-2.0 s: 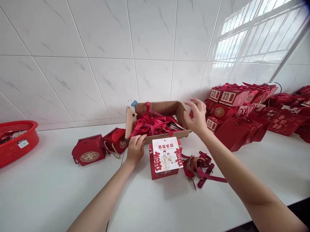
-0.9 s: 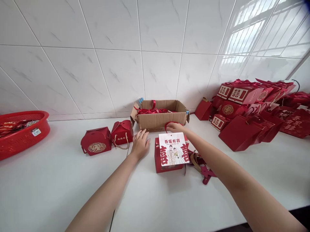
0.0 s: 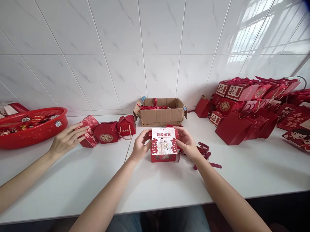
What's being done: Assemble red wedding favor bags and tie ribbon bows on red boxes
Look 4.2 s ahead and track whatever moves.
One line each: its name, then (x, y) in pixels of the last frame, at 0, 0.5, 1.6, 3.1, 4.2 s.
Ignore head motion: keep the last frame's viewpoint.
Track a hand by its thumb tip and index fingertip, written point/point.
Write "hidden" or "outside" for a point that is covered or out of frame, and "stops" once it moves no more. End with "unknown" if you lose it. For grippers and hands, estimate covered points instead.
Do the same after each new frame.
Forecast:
right hand: (175, 139)/(174, 128) (175, 139)/(177, 136) (170, 139)/(172, 135) stops

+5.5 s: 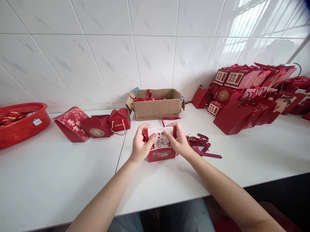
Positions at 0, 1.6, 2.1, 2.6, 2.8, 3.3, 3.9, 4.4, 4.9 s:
red favor bag with white wedding couple picture: (160, 143) (138, 141) (136, 141) (136, 140) (136, 141) (138, 140) (143, 138) (149, 135) (149, 139)
red satin ribbon: (170, 119) (156, 122) hidden hidden hidden hidden hidden hidden hidden
dark red handle strap with flower clasp: hidden hidden hidden hidden hidden hidden (170, 126) (171, 113) (173, 137)
left hand: (157, 134)/(151, 127) (131, 132)/(127, 133) (131, 133)/(128, 133) (130, 133)/(128, 133) (131, 133)/(128, 133) (131, 131)/(127, 132) (135, 129)/(131, 130) (143, 127)/(139, 127) (143, 131)/(139, 132)
right hand: (166, 132)/(169, 131) (154, 122)/(157, 124) unknown

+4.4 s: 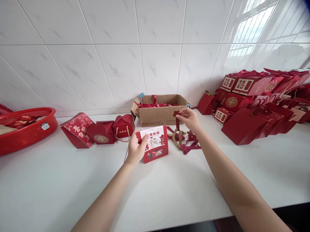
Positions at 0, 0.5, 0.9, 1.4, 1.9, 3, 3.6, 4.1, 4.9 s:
red favor bag with white wedding couple picture: (155, 144) (154, 148) (158, 153) (159, 155) (163, 155) (162, 153) (163, 153) (163, 153) (164, 158)
dark red handle strap with flower clasp: (177, 121) (181, 149) (167, 150) (163, 154) (166, 157) (173, 161) (179, 153) (170, 161) (166, 159)
left hand: (149, 135)/(145, 136) (148, 140)/(144, 141) (155, 146)/(152, 145) (157, 149)/(155, 147) (160, 155)/(162, 152) (162, 157)/(164, 155) (158, 153)/(159, 150) (161, 156)/(163, 153) (161, 160)/(163, 156)
right hand: (176, 116)/(178, 113) (183, 137)/(184, 135) (168, 155)/(166, 151) (172, 150)/(164, 151) (173, 153)/(164, 156) (178, 154)/(166, 157) (186, 144)/(175, 146) (177, 153)/(167, 157) (168, 155)/(171, 149)

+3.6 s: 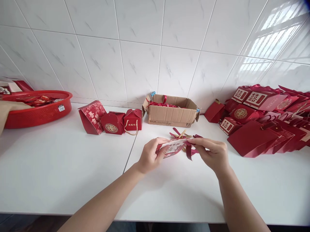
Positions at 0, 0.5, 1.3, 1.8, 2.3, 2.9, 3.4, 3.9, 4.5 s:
red favor bag with white wedding couple picture: (173, 148) (173, 148) (174, 153) (171, 155) (174, 153) (171, 148) (174, 145) (170, 150) (168, 151)
dark red handle strap with flower clasp: (189, 150) (179, 155) (176, 154) (173, 149) (167, 142) (176, 132) (163, 147) (165, 147) (162, 153)
left hand: (168, 147)/(169, 144) (170, 151)/(173, 147) (170, 154)/(174, 150) (168, 148)/(167, 150) (169, 146)/(164, 137) (180, 125)/(170, 114) (166, 147)/(173, 145) (168, 145)/(172, 151) (166, 158)/(170, 154)
right hand: (196, 143)/(187, 142) (187, 150)/(177, 151) (178, 150)/(181, 145) (174, 152)/(176, 152) (183, 143)/(184, 145) (176, 154)/(174, 155) (177, 153)/(174, 153) (176, 157)/(174, 156) (176, 157)/(175, 156)

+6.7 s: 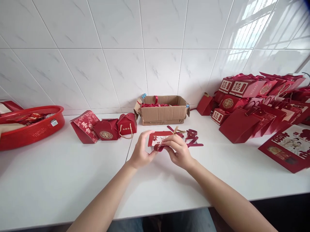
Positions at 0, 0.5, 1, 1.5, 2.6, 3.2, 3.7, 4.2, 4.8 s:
red favor bag with white wedding couple picture: (161, 140) (161, 141) (154, 130) (154, 135) (159, 146) (217, 115) (212, 120) (206, 116) (206, 116)
dark red handle strap with flower clasp: (158, 148) (167, 130) (151, 112) (148, 117) (157, 131) (228, 104) (214, 107) (211, 102) (211, 102)
left hand: (159, 148)/(154, 132) (158, 147)/(153, 134) (150, 137)/(149, 131) (144, 132)/(144, 127) (158, 139)/(154, 133) (154, 140)/(148, 133) (151, 137)/(144, 131) (131, 129)/(114, 124) (97, 133)/(81, 133)
right hand: (167, 145)/(161, 145) (168, 141)/(175, 123) (166, 143)/(165, 128) (166, 145)/(164, 132) (164, 144)/(162, 135) (208, 123)/(220, 123) (206, 125)/(214, 127) (203, 129)/(207, 125) (203, 130)/(206, 127)

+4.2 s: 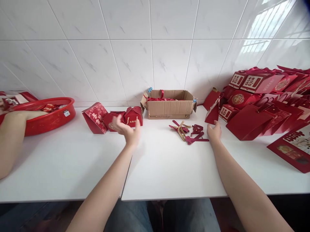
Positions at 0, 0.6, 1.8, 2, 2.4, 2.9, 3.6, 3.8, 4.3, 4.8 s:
red floral favor bag with gold characters: (95, 118) (95, 117) (158, 130) (161, 145) (159, 158) (156, 154) (159, 134) (167, 129) (165, 127) (165, 127)
dark red handle strap with flower clasp: hidden (194, 139) (194, 139) (194, 139) (194, 139) (194, 139) (193, 138) (193, 128) (181, 128) (176, 125)
left hand: (138, 122)/(122, 116) (105, 124)/(90, 124) (159, 153)/(160, 136) (149, 134)/(143, 122) (152, 141)/(154, 141) (156, 138)/(153, 141) (150, 122)/(147, 123) (164, 120)/(162, 120) (163, 122)/(165, 122) (165, 120)/(165, 120)
right hand: (209, 125)/(213, 121) (209, 126)/(211, 123) (160, 142)/(162, 128) (168, 134)/(165, 133) (163, 142)/(164, 138) (162, 141)/(165, 142) (189, 136)/(187, 137) (195, 123)/(191, 125) (177, 119)/(174, 125) (169, 121)/(167, 116)

